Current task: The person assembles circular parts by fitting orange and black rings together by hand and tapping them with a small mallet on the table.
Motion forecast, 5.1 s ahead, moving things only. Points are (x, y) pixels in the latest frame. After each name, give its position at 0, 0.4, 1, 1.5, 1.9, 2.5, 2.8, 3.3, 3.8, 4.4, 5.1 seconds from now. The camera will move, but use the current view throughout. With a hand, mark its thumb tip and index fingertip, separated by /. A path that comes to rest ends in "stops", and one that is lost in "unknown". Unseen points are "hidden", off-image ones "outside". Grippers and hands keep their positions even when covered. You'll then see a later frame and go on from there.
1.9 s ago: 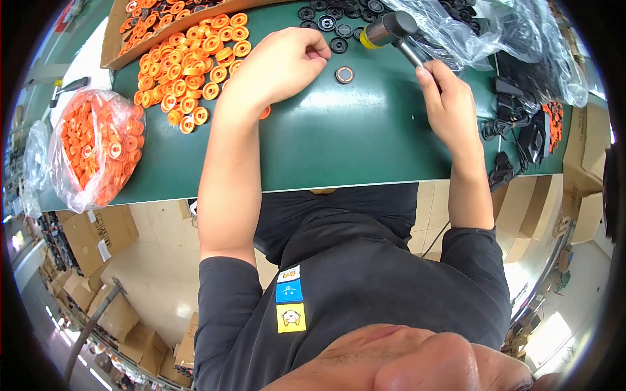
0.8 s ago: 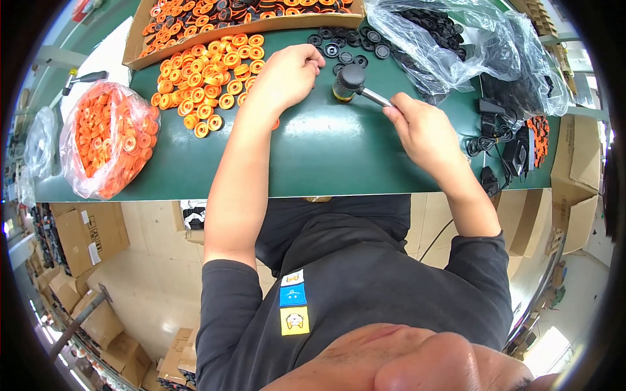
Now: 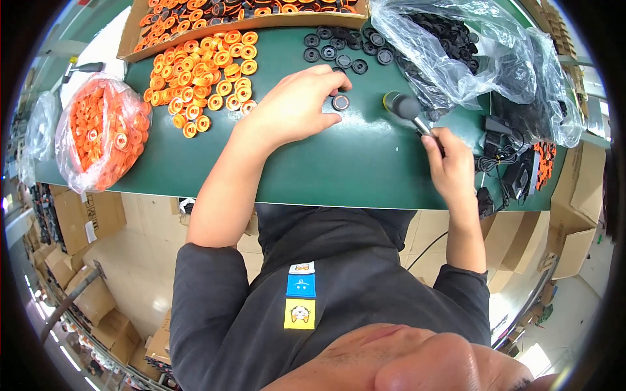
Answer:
small mallet with yellow and black head: (422, 127) (395, 126) stops
assembled black and orange wheel: (340, 102) (361, 93) (371, 92) (364, 86) (363, 84) hidden hidden hidden hidden hidden hidden
orange ring: (260, 128) (260, 128) (260, 128) (260, 128) (260, 128) (260, 128) (289, 137) (345, 70) (349, 74) (356, 79) (357, 80)
black ring: hidden hidden hidden hidden hidden hidden hidden (375, 62) (377, 71) (371, 76) (363, 81)
left hand: (333, 112)/(343, 90) (355, 106)/(370, 86) (367, 111)/(368, 85) (361, 97)/(364, 81) (364, 94)/(370, 81) (267, 82)/(251, 57) (286, 129)/(286, 119) (346, 57)/(349, 63) (350, 71)/(352, 72) (354, 86)/(361, 68) (348, 87)/(362, 67)
right hand: (424, 138)/(430, 138) (406, 137)/(414, 128) (371, 100)/(364, 84) (364, 96)/(360, 77) (373, 90)/(367, 74) (388, 75)/(385, 63) (375, 71)/(372, 52) (376, 73)/(374, 52) (368, 84)/(372, 57) (366, 88)/(369, 62) (360, 93)/(369, 70)

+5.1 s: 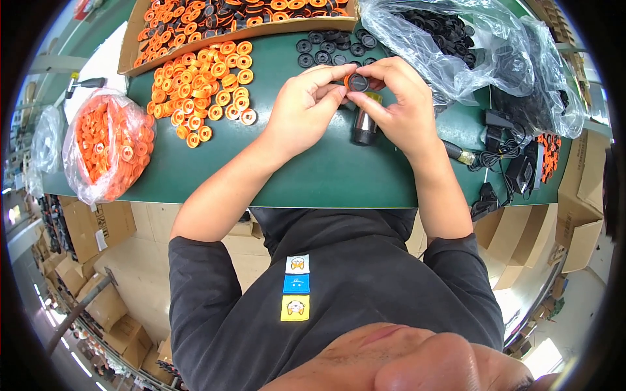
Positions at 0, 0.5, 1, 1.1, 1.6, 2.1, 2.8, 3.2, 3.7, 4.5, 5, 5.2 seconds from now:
small mallet with yellow and black head: (388, 128) (388, 128) (388, 128) (388, 128) (388, 128) (388, 128) (388, 128) (406, 131) (386, 136) (398, 127) (391, 130) (377, 137)
orange ring: (351, 82) (353, 84) (350, 71) (353, 73) (350, 78) (348, 79) (341, 107) (341, 117) stops
black ring: (358, 83) (358, 84) (349, 77) (352, 78) (349, 82) (348, 79) (341, 105) (341, 116) stops
left hand: (343, 89)/(356, 69) (343, 91)/(353, 72) (339, 80)/(343, 62) (340, 81)/(345, 61) (342, 86)/(349, 70) (341, 77)/(346, 65) (347, 110)/(347, 102) (348, 89)/(355, 86) (349, 84)/(356, 80) (338, 67)/(344, 62) stops
right hand: (355, 95)/(362, 71) (354, 96)/(360, 73) (347, 92)/(353, 63) (348, 90)/(352, 64) (349, 92)/(347, 79) (355, 78)/(345, 74) (396, 82)/(396, 74) (428, 150)/(434, 140) (414, 157)/(410, 148) (419, 158)/(415, 140) (417, 161)/(411, 141) (405, 162)/(399, 143)

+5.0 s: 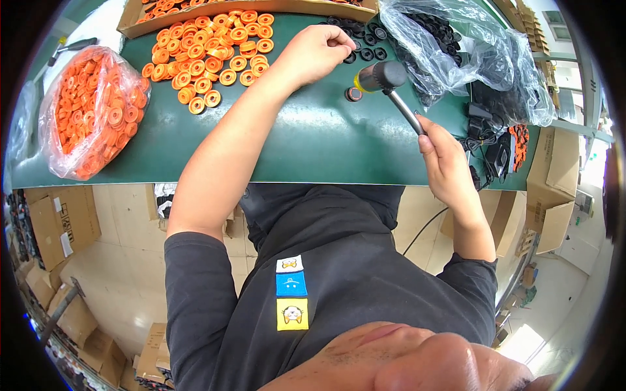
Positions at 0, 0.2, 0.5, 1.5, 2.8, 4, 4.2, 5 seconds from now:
small mallet with yellow and black head: (403, 109) (388, 115) (391, 126) (419, 104) (407, 114) stops
orange ring: (353, 95) (353, 95) (353, 95) (353, 95) (367, 81) (361, 80) (360, 75) (372, 84)
black ring: (353, 93) (353, 93) (353, 93) (353, 93) (367, 77) (364, 76) (362, 72) (375, 79)
left hand: (347, 51)/(349, 49) (346, 53)/(348, 50) (346, 51)/(348, 49) (344, 94)/(349, 76) (367, 84)/(370, 71) (368, 81)/(373, 68) (362, 77)/(372, 61) (367, 82)/(383, 58)
right hand: (422, 138)/(415, 121) (410, 140)/(403, 124) (412, 149)/(406, 133) (432, 129)/(430, 117) (374, 83)/(371, 68) (376, 87)/(381, 72) (374, 85)/(378, 65) (395, 85)/(379, 61)

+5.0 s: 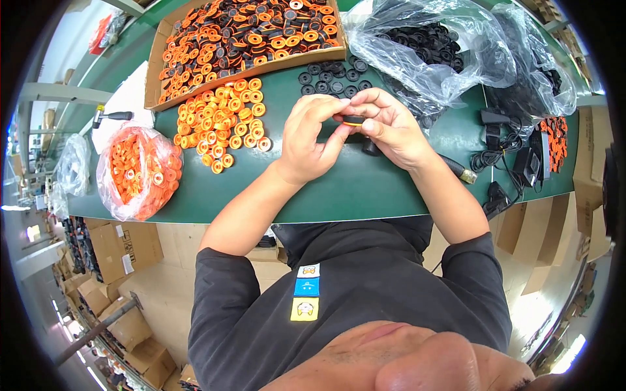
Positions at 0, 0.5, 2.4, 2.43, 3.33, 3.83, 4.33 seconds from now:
orange ring: (264, 144) (264, 144) (329, 95) (334, 98) stops
black ring: hidden hidden hidden hidden (363, 91) (346, 95) (347, 95)
left hand: (347, 124)/(346, 101) (352, 128)/(348, 116) (338, 95)/(332, 88) (339, 96)/(334, 89) (334, 98)/(339, 82) (336, 104)/(341, 86) (335, 103)/(340, 84)
right hand: (367, 124)/(353, 100) (363, 131)/(354, 105) (369, 345)/(350, 347) (368, 343)/(349, 345) (363, 100)/(358, 85) (349, 107)/(350, 90) (347, 105)/(346, 82)

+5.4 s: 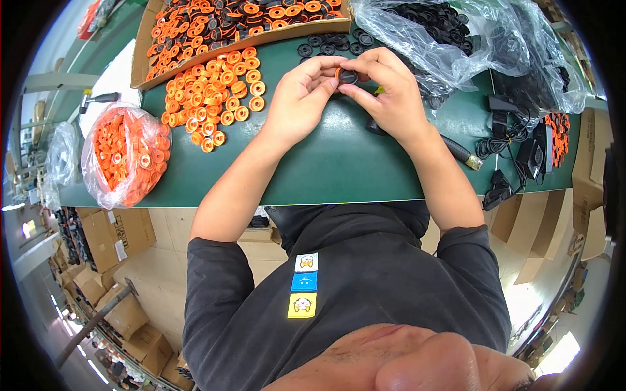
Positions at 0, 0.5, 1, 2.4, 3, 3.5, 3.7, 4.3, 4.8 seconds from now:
small mallet with yellow and black head: (406, 123) (406, 123) (406, 123) (406, 123) (413, 124) (394, 125) (395, 123) (393, 116) (391, 129)
orange ring: (341, 75) (344, 78) (343, 78) (344, 75) (357, 117) (356, 112) stops
black ring: (348, 75) (346, 78) (345, 77) (344, 74) (356, 115) (356, 110) stops
left hand: (335, 79)/(345, 62) (334, 80)/(345, 63) (334, 79)/(341, 60) (339, 79)/(341, 67) (354, 102)/(354, 97) (349, 83)/(358, 78) (346, 78)/(355, 70) (334, 72)/(344, 55) (334, 71)/(343, 54)
right hand: (344, 91)/(344, 65) (342, 91)/(342, 65) (339, 91)/(339, 65) (348, 80)/(344, 69) (422, 138)/(430, 126) (415, 138)/(421, 135) (415, 138)/(420, 133) (409, 134)/(413, 124) (406, 144)/(409, 133)

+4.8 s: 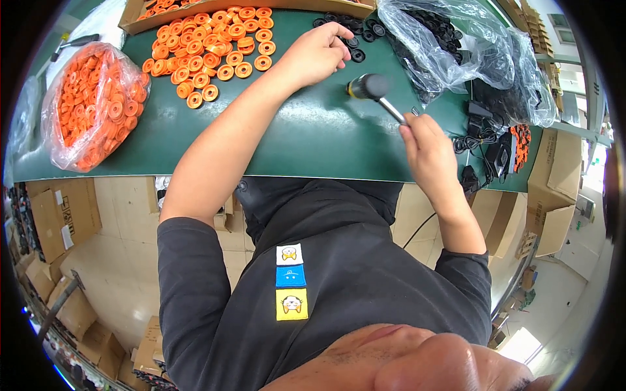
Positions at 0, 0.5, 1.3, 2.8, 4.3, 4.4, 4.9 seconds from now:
small mallet with yellow and black head: (392, 110) (395, 102) (416, 105) stops
orange ring: (353, 91) (353, 91) (356, 86) (388, 86) hidden hidden hidden
black ring: (353, 89) (353, 89) (356, 84) (388, 82) hidden hidden hidden
orange ring: hidden hidden hidden hidden (308, 29) (312, 30) (336, 39)
left hand: (339, 50)/(349, 38) (338, 52)/(348, 40) (349, 92)/(356, 76) (380, 92)/(388, 75) (304, 51)/(316, 38) (309, 46)/(322, 32) (330, 30)/(342, 28)
right hand: (401, 128)/(404, 118) (406, 119)/(409, 116) (423, 122)/(425, 119) (386, 90)/(391, 72) (345, 69)/(344, 57) (344, 71)/(343, 59) (349, 60)/(348, 53)

